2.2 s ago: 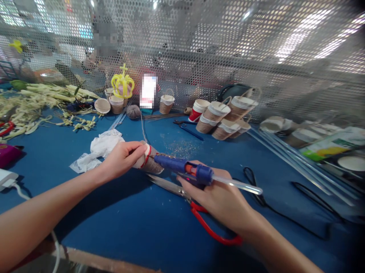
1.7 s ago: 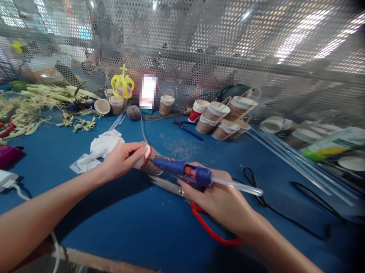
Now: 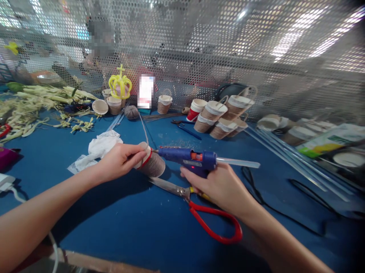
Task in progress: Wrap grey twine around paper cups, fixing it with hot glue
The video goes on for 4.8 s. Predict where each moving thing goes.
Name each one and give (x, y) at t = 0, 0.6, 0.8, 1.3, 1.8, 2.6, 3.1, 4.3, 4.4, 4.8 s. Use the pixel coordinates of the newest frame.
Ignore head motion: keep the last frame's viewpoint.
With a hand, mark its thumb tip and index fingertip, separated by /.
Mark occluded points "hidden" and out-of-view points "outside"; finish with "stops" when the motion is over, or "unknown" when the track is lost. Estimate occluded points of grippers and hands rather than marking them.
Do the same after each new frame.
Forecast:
blue hot glue gun: (189, 159) (191, 156) (192, 157) (190, 164) (189, 164) (180, 173) (180, 173) (190, 142) (186, 145) (203, 147)
right hand: (183, 167)/(190, 179) (182, 165)/(197, 182) (183, 167)/(199, 183) (185, 172)/(192, 181) (183, 173)/(191, 182) (179, 180)/(182, 185) (180, 180)/(180, 184) (187, 138)/(186, 139) (178, 136)/(180, 144) (140, 134)/(137, 142)

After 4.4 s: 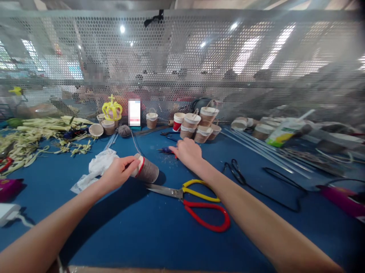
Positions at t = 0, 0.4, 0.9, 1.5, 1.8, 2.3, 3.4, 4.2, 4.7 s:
twine-wrapped paper cup: (145, 169) (147, 169) (146, 170) (147, 173) (147, 177) (154, 179) (156, 182) (156, 174) (160, 169)
blue hot glue gun: (171, 151) (179, 151) stops
grey twine strand: (135, 144) (135, 142) (147, 140) (149, 139) (150, 139) (150, 140) (143, 146) (141, 146) (144, 138)
left hand: (139, 161)/(137, 171) (139, 162)/(135, 172) (139, 161)/(133, 172) (140, 160)/(135, 172) (140, 160)/(136, 172) (143, 168)/(134, 179) (142, 174)/(136, 187) (140, 167)/(135, 181) (139, 160)/(142, 159)
right hand: (165, 146)/(168, 152) (133, 148)/(132, 155) (148, 141)/(146, 149) (152, 138)/(153, 150) (153, 139)/(153, 149) (152, 143)/(152, 151) (145, 157)/(146, 165) (153, 145)/(150, 161) (167, 164)/(159, 166)

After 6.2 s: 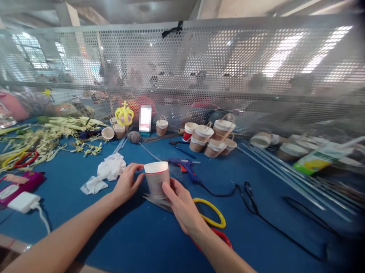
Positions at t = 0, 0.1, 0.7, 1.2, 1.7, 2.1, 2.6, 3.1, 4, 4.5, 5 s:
twine-wrapped paper cup: (157, 180) (158, 180) (152, 185) (152, 190) (150, 187) (149, 184) (151, 189) (148, 183) (150, 207) (156, 195) (159, 187)
grey twine strand: (149, 152) (149, 152) (149, 152) (149, 152) (159, 161) (157, 162) (150, 163) (134, 156) (134, 156) (132, 171) (130, 172)
left hand: (143, 173)/(145, 169) (143, 173)/(148, 170) (155, 195)/(157, 182) (153, 197)/(159, 184) (151, 190)/(155, 179) (150, 186)/(154, 178) (152, 192)/(156, 180) (153, 188)/(151, 174) (142, 179)/(152, 179) (139, 170)/(141, 179) (139, 172)/(136, 176)
right hand: (165, 182)/(161, 175) (163, 182)/(160, 175) (154, 193)/(155, 181) (174, 169)/(157, 178) (175, 172)/(174, 175) (174, 174)/(176, 178) (169, 177)/(171, 180) (162, 180)/(156, 179) (152, 215)/(149, 189) (157, 199)/(157, 183) (161, 187)/(162, 178)

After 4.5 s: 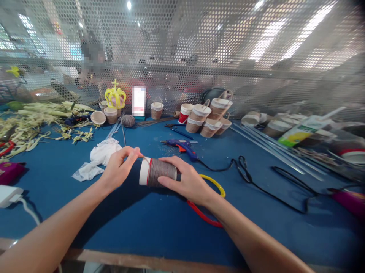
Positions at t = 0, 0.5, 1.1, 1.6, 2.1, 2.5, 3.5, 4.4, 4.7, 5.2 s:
twine-wrapped paper cup: (158, 173) (161, 166) (157, 167) (155, 168) (149, 156) (153, 156) (150, 158) stops
blue hot glue gun: (184, 146) (184, 146) (184, 146) (182, 145) (187, 135) (184, 154) (182, 165) stops
grey twine strand: (131, 150) (129, 152) (124, 141) stops
left hand: (139, 149)/(141, 160) (139, 153)/(135, 158) (155, 175)/(154, 167) (151, 175)/(153, 169) (146, 163)/(146, 162) (150, 162)/(149, 161) (150, 164)/(148, 165) (148, 166)/(147, 166) stops
right hand: (160, 177)/(158, 161) (164, 164)/(163, 157) (159, 168)/(159, 159) (182, 143)/(182, 141) (180, 145)/(181, 148) (176, 163)/(180, 170) (177, 172)/(174, 171) unknown

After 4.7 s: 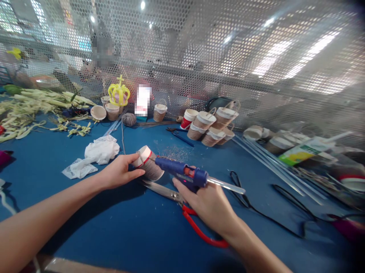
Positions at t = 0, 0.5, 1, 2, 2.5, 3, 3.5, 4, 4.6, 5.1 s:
blue hot glue gun: (184, 172) (183, 172) (183, 172) (187, 167) (184, 171) (186, 170) (186, 166) (178, 177) (185, 167) (185, 161)
right hand: (175, 180)/(173, 179) (179, 181)/(175, 184) (177, 179)/(176, 188) (176, 174)/(181, 185) (174, 180)/(178, 189) (175, 178)/(179, 188) (175, 174)/(181, 186) (172, 184)/(171, 184) (174, 175)/(179, 186) (175, 170)/(178, 181)

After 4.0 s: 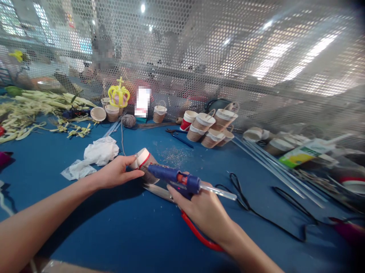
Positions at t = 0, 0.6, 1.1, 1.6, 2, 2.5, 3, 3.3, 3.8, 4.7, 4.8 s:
twine-wrapped paper cup: (147, 165) (149, 167) (149, 167) (147, 166) (148, 165) (149, 166) (149, 166) (149, 172) (151, 171) (154, 176) (154, 176)
blue hot glue gun: (176, 178) (184, 169) (184, 163) (183, 152) (178, 154) (184, 158) stops
grey twine strand: (123, 141) (123, 141) (123, 141) (123, 141) (123, 141) (123, 141) (123, 141) (122, 146) (145, 145) (142, 147) (142, 147)
left hand: (144, 172)/(144, 171) (144, 175)/(143, 173) (144, 174)/(146, 171) (143, 172)/(144, 168) (143, 173)/(141, 172) (143, 173)/(143, 168) (144, 174)/(139, 176) (143, 173)/(144, 173) (147, 176)/(148, 173) (148, 181)/(151, 177) (148, 182)/(151, 178)
right hand: (170, 186)/(170, 186) (173, 177)/(178, 188) (173, 172)/(177, 182) (180, 157)/(179, 160) (179, 151)/(179, 155) unknown

